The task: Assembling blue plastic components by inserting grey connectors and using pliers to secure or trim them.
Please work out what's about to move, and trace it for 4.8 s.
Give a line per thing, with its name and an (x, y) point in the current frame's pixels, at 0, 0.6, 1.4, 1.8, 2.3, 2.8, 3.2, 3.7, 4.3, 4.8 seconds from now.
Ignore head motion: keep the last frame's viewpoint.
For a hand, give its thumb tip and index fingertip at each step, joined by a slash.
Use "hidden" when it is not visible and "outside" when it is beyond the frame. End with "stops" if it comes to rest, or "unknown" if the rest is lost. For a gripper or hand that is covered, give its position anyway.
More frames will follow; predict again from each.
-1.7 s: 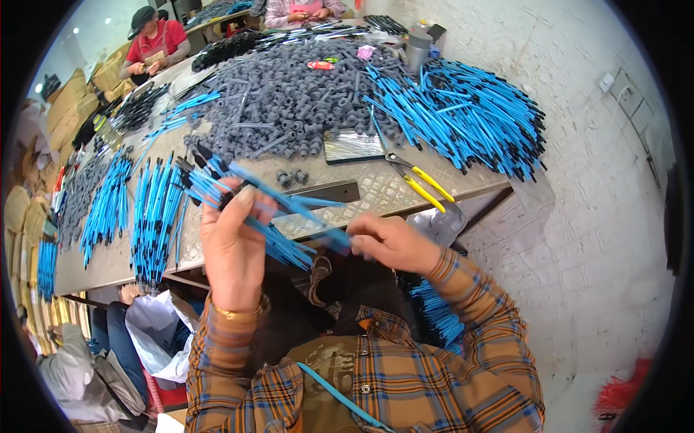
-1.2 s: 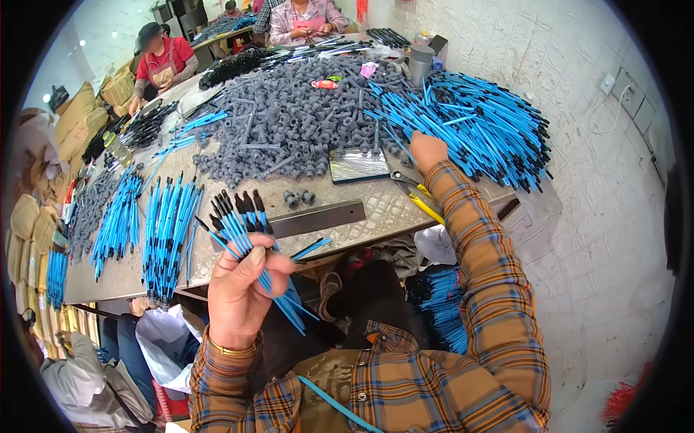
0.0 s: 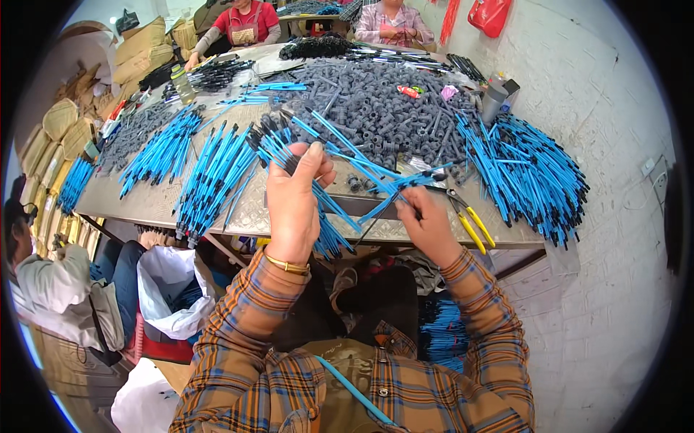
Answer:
bundle of blue umbrella ribs: (304, 184) (305, 183) (242, 246) (172, 265) (264, 265) (290, 276) (287, 299) (233, 272) (295, 275) (290, 249)
small bunch of blue umbrella ribs: (374, 175) (356, 194) (322, 248) (313, 264) (316, 269) (318, 272) (325, 287) (327, 269) (347, 290) (332, 260)
left hand: (314, 148)/(306, 147) (314, 155)/(305, 148) (201, 221)/(215, 192) (142, 253)/(156, 230) (281, 270)/(272, 267) (299, 285)/(295, 281) (288, 315)/(289, 309) (235, 268)/(246, 263) (296, 261)/(295, 249) (286, 241)/(286, 234)
right hand: (400, 206)/(404, 196) (371, 223)/(376, 203) (304, 303)/(306, 296) (307, 292)/(312, 293) (310, 296)/(312, 295) (327, 288)/(320, 277) (324, 286)/(311, 276) (358, 290)/(362, 293) (348, 323)/(351, 294) (362, 300)/(360, 289)

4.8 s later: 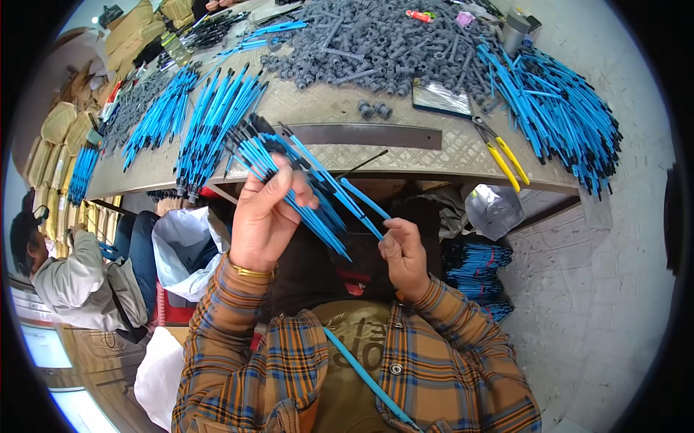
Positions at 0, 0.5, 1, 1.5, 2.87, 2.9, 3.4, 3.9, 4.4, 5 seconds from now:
bundle of blue umbrella ribs: (287, 184) (275, 241) (257, 282) (269, 272) (327, 152) (327, 153) (327, 158) (329, 154) (328, 155) (330, 162)
thin metal wire: hidden hidden hidden hidden hidden hidden (376, 97) (342, 131) (336, 142) (327, 151)
left hand: (281, 174)/(282, 166) (234, 239)/(261, 223) (271, 280)/(276, 262) (269, 279)/(277, 263) (336, 175)/(346, 156) (335, 174)/(345, 155) (335, 161)/(343, 146) (338, 167)/(348, 155) (344, 176)/(353, 164) (346, 185)/(355, 172)
right hand: (381, 242)/(379, 229) (367, 264)/(353, 219) (324, 276)/(304, 199) (338, 263)/(300, 227) (438, 98)/(442, 96) (438, 97)/(442, 96) (392, 102)/(389, 95) (362, 132)/(349, 117) (353, 139)/(349, 132) (354, 153)/(357, 146)

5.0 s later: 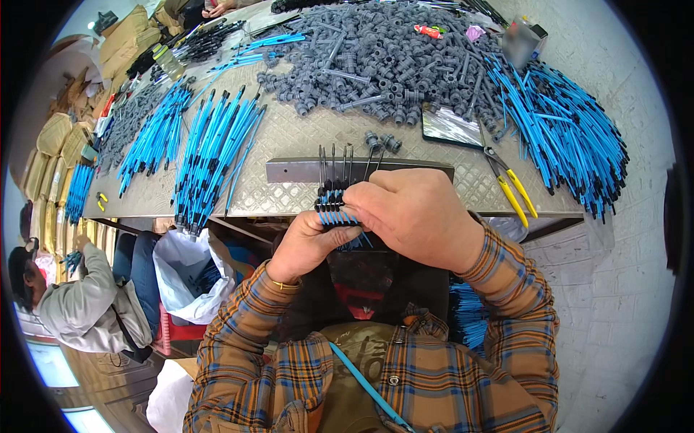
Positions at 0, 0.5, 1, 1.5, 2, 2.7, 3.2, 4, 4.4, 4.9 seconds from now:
bundle of blue umbrella ribs: (338, 208) (340, 189) (337, 208) (337, 205) (339, 208) (340, 206) (343, 208) (344, 211) (340, 213) (337, 212)
thin metal wire: (338, 211) (336, 205) (335, 200) (334, 196) (336, 199) (343, 214) (350, 221) (350, 228) (349, 233) (348, 234)
thin metal wire: hidden hidden hidden (443, 116) (382, 185) (368, 191) (356, 196) (349, 201) (344, 204) hidden
right hand: (367, 212)/(371, 207) (342, 207)/(340, 199) (449, 123)/(453, 120) (449, 115)/(451, 115) (403, 195)/(385, 180) (399, 204)/(379, 189) (376, 210)/(357, 186) (379, 212)/(351, 187) (367, 219)/(351, 190) (362, 217)/(342, 190)

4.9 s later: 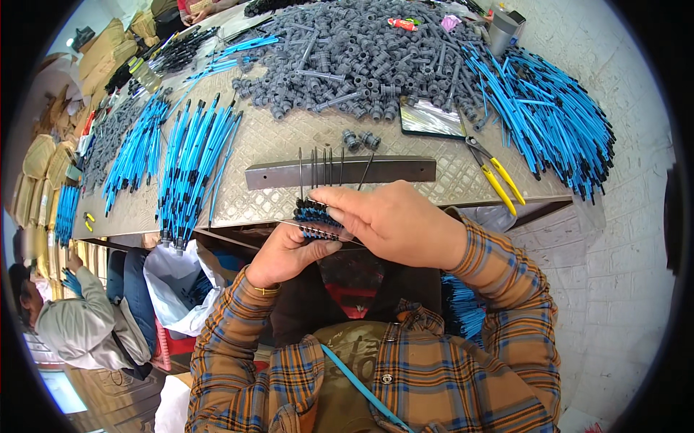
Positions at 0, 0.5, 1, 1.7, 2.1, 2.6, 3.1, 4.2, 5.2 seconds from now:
thin metal wire: (332, 238) (330, 239) (330, 240) (320, 216) (314, 221) (316, 227) (313, 219) (315, 242) (312, 241)
right hand: (343, 220)/(321, 194) (345, 227)/(326, 199) (340, 220)/(326, 203) (329, 199)/(309, 188) (322, 205)/(304, 194) (319, 207)/(303, 194) (323, 208)/(300, 194) (326, 227)/(316, 216) (323, 224)/(314, 216)

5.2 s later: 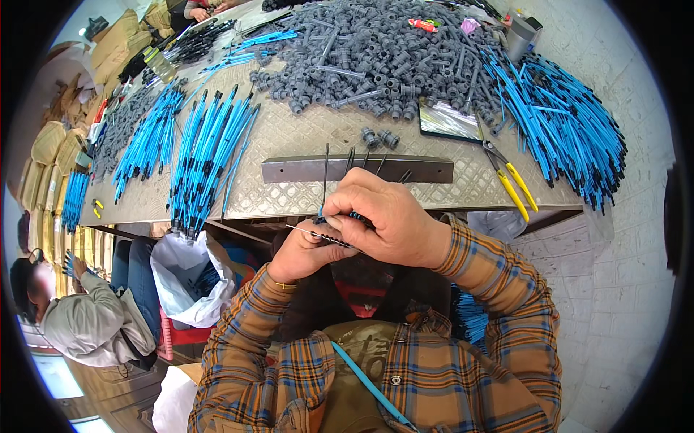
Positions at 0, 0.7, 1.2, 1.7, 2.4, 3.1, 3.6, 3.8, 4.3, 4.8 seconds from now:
bundle of blue umbrella ribs: (336, 225) (344, 217) (356, 216) (334, 213) (329, 207) stops
thin metal wire: (327, 237) (347, 228) (373, 228) (355, 219) (327, 204) (328, 200) (330, 206) stops
thin metal wire: hidden hidden hidden (311, 192) (320, 182) stops
thin metal wire: hidden hidden hidden hidden hidden (449, 109) (401, 154) (397, 154) (381, 150) (357, 148)
left hand: (352, 253)/(358, 241) (359, 246)/(368, 233) (366, 241)/(374, 232) (343, 238)/(355, 227) (339, 231)/(348, 221) (339, 226)/(350, 215) (343, 227)/(353, 218) stops
right hand: (341, 221)/(333, 212) (361, 209)/(363, 177) (388, 207)/(388, 196) (368, 189)/(348, 181) (450, 118)/(454, 117) (458, 111)/(457, 112) (430, 163)/(419, 156) (428, 165)/(413, 154) (409, 161)/(394, 150) (386, 157)/(372, 146)

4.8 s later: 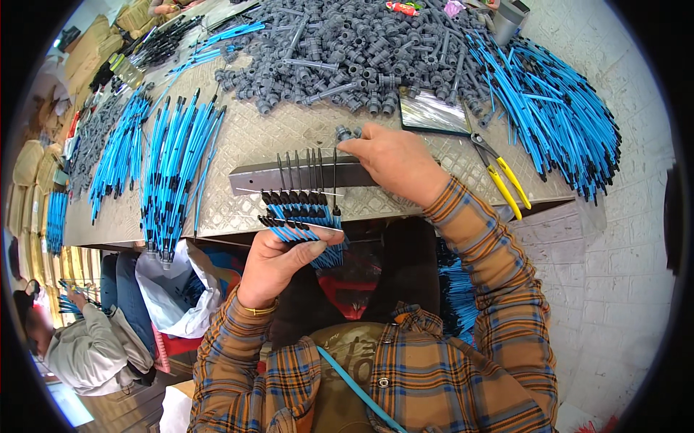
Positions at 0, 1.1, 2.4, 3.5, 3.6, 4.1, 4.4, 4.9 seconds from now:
bundle of blue umbrella ribs: (301, 216) (297, 219) (278, 225) (285, 225) (284, 226) (300, 312) (302, 342) (339, 320)
thin metal wire: (304, 223) (295, 220) (263, 214) (257, 233) (257, 233) (263, 361) hidden hidden
thin metal wire: (291, 194) (277, 192) (250, 184) (254, 197) (255, 197) hidden hidden hidden
thin metal wire: (332, 149) (315, 151) (278, 156) hidden hidden hidden hidden hidden
left hand: (321, 247)/(329, 234) (313, 245)/(322, 233) (278, 248)/(290, 237) (278, 251)/(289, 243) (278, 251)/(289, 243) (289, 345)/(305, 338) (298, 376)/(301, 369) (339, 320)/(344, 311)
right hand: (365, 158)/(348, 146) (345, 153)/(330, 148) (304, 159)/(289, 152) (312, 171)/(308, 156) (315, 178)/(310, 159) (341, 243)/(344, 239) (346, 318)/(335, 310) (333, 351)/(322, 310)

